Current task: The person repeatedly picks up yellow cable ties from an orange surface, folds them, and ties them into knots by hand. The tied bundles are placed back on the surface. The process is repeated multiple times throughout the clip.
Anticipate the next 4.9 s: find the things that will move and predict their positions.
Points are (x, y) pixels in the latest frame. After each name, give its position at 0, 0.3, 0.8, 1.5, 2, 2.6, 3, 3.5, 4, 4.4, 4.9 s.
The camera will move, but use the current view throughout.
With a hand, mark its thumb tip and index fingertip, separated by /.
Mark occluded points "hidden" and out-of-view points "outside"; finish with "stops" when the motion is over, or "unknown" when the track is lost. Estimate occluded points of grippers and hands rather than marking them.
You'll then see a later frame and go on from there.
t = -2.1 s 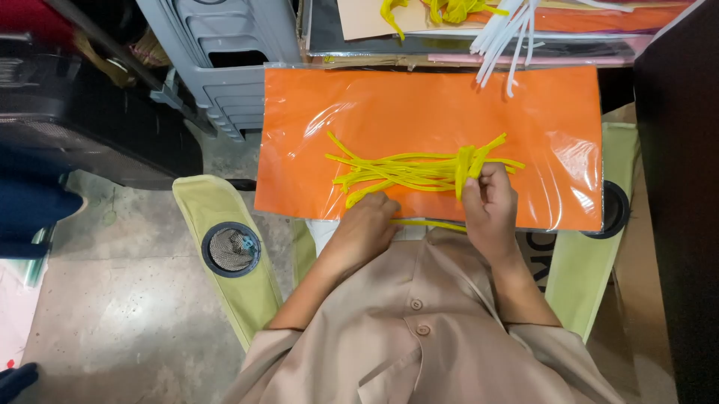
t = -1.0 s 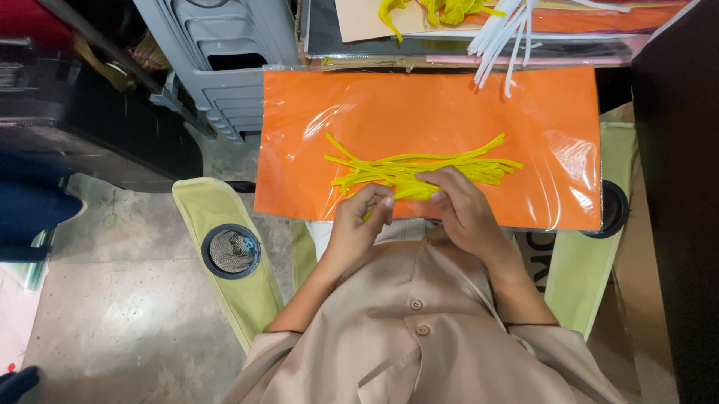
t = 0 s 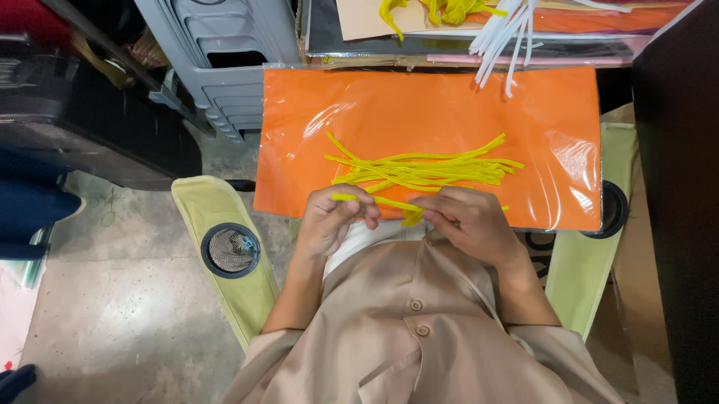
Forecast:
folded yellow pipe cleaner bundle: (412, 215) (390, 203) (397, 214) (407, 241) (412, 242) (397, 220) (390, 214) (380, 207) (367, 206) (366, 204) (398, 188)
single yellow pipe cleaner: (402, 205) (384, 194) (413, 216) (413, 222) (418, 220) (367, 185) (350, 180) (340, 180) (308, 173) (297, 169) (368, 122)
left hand: (357, 204)/(370, 198) (311, 174)/(326, 177) (325, 178)/(334, 171) (414, 192)/(432, 184) (426, 199)/(442, 191) (340, 152)/(357, 152) (310, 147)/(330, 147) (298, 150)/(314, 145) (261, 147)/(272, 139) (244, 153)/(259, 131) (406, 191)/(426, 177)
right hand: (424, 209)/(408, 198) (453, 203)/(437, 192) (517, 229)/(487, 216) (417, 205)/(412, 217) (419, 204)/(411, 222) (386, 225)/(378, 217) (399, 216)/(397, 231) (391, 211)/(402, 232) (389, 212)/(403, 234) (390, 216)/(387, 234) (404, 205)/(395, 221)

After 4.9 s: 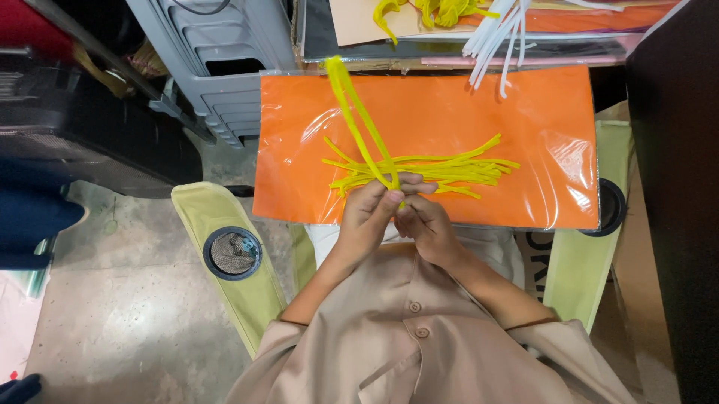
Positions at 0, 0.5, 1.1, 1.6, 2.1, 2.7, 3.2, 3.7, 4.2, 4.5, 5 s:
folded yellow pipe cleaner bundle: (393, 189) (398, 189) (406, 207) (418, 211) (416, 200) (411, 197) (422, 193) (408, 212) (412, 186) (402, 183) (403, 190)
single yellow pipe cleaner: (362, 123) (437, 132) hidden hidden hidden hidden hidden hidden hidden hidden hidden
left hand: (400, 191)/(420, 177) (401, 194)/(394, 224) (404, 215)/(406, 226) (395, 211)/(404, 221) (400, 205)/(402, 220) (399, 203)/(401, 221) (390, 213)/(395, 208) (395, 216)/(401, 234) (380, 209)/(388, 203) (395, 194)/(393, 198) (404, 191)/(406, 188)
right hand: (401, 206)/(392, 222) (425, 202)/(420, 196) (413, 204)/(413, 206) (421, 206)/(410, 216) (412, 206)/(433, 216) (421, 191)/(412, 183) (421, 195)/(433, 210) (419, 205)/(411, 204) (410, 187)/(418, 202) (412, 182)/(415, 186) (403, 208)/(412, 199)

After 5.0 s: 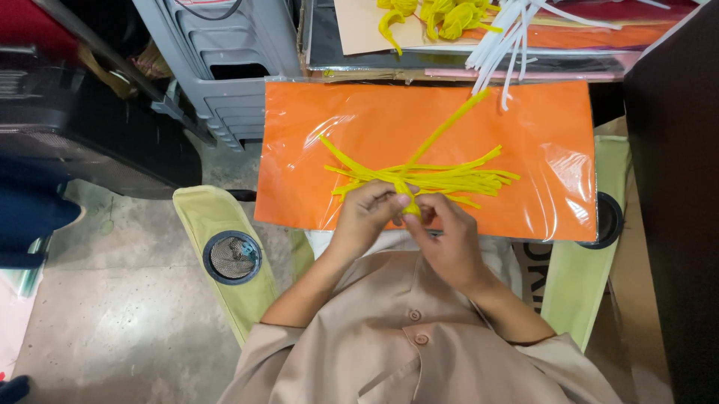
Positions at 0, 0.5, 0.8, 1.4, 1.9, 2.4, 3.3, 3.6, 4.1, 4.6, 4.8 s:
folded yellow pipe cleaner bundle: (407, 198) (406, 206) (401, 212) (408, 214) (397, 194) (395, 198) (377, 203) (385, 204) (378, 208) (389, 203) (392, 203)
left hand: (408, 198)/(410, 196) (408, 215)/(414, 213) (404, 213)/(402, 220) (411, 216)/(414, 213) (391, 184)/(397, 175) (396, 189)/(405, 179) (377, 188)/(393, 183) (385, 193)/(395, 193) (363, 198)/(373, 184) (395, 212)/(398, 210) (401, 212)/(405, 213)
right hand: (406, 215)/(416, 207) (420, 218)/(419, 220) (417, 219)/(417, 233) (430, 203)/(411, 190) (412, 204)/(414, 201) (396, 211)/(395, 241) (382, 225)/(390, 238) (391, 224)/(400, 236) (389, 225)/(398, 238) (395, 215)/(399, 241) (395, 215)/(400, 240)

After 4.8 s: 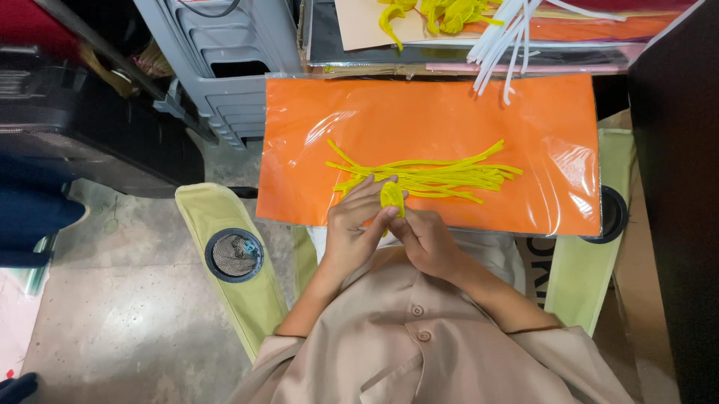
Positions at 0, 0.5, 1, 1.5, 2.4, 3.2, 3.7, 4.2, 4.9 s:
folded yellow pipe cleaner bundle: (392, 199) (376, 223) (375, 223) (365, 208) (377, 210) (396, 210) (419, 216) (411, 203) (414, 223)
left hand: (400, 208)/(405, 209) (382, 208)/(405, 174) (380, 213)/(406, 169) (385, 202)/(403, 154) (367, 198)/(388, 172) (397, 213)/(408, 219) (402, 216)/(409, 219) (396, 203)/(400, 215) (393, 222)/(399, 236)
right hand: (395, 211)/(400, 236) (386, 230)/(392, 257) (393, 233)/(411, 251) (384, 221)/(389, 200) (401, 220)/(402, 214) (418, 209)/(426, 211) (422, 230)/(426, 196) (434, 200)/(430, 192) (408, 210)/(412, 223)

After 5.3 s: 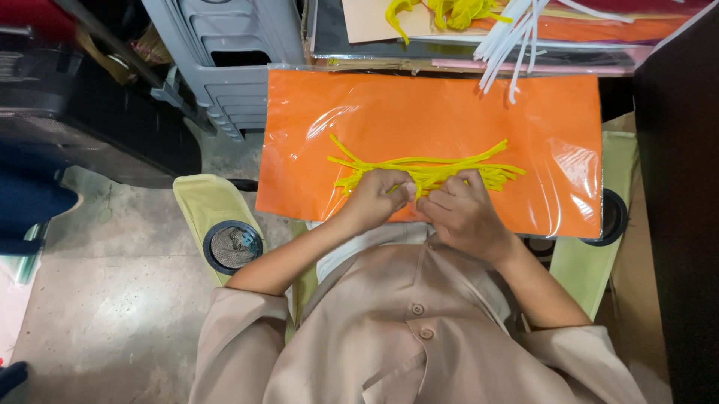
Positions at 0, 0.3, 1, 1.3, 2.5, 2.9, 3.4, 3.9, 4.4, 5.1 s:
folded yellow pipe cleaner bundle: (416, 193) (430, 208) (419, 192) (435, 219) (444, 218) (427, 228) (441, 202) (430, 198) (402, 201) (373, 197)
left hand: (410, 184)/(415, 196) (416, 209)/(413, 223) (413, 184)/(419, 197) (421, 220)/(422, 239) (428, 216)/(440, 229) (430, 220)/(431, 243) (436, 221)/(448, 218) (424, 204)/(428, 195) (392, 192)/(399, 183) (356, 184)/(363, 177)
right hand: (418, 203)/(424, 210) (424, 202)/(424, 210) (436, 196)/(424, 203) (433, 206)/(428, 215) (440, 213)/(438, 210) (439, 219)/(433, 213) (449, 197)/(455, 210) (451, 191)/(445, 193) (419, 211)/(417, 205) (422, 215)/(417, 219)

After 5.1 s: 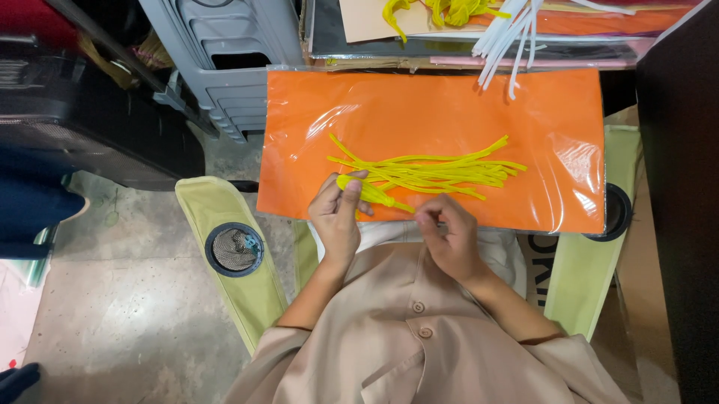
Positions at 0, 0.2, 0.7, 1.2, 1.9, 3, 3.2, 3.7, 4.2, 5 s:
folded yellow pipe cleaner bundle: (371, 194) (380, 196) (389, 203) (409, 205) (415, 206) (396, 191) (405, 199) (412, 225) (413, 212) (419, 227)
left hand: (354, 182)/(361, 175) (371, 183)/(382, 178) (379, 186)/(397, 181) (407, 201)/(406, 210) (408, 210)/(411, 216) (396, 189)/(407, 192) (410, 204)/(417, 207) (408, 229)/(408, 240) (410, 214)/(421, 216) (410, 234)/(409, 252)
right hand: (420, 212)/(415, 216) (403, 217)/(402, 212) (411, 208)/(401, 218) (410, 209)/(412, 218) (422, 206)/(426, 223) (417, 206)/(412, 207) (416, 208)/(418, 186) (418, 230)/(429, 224) (423, 218)/(416, 207) (430, 218)/(428, 230)

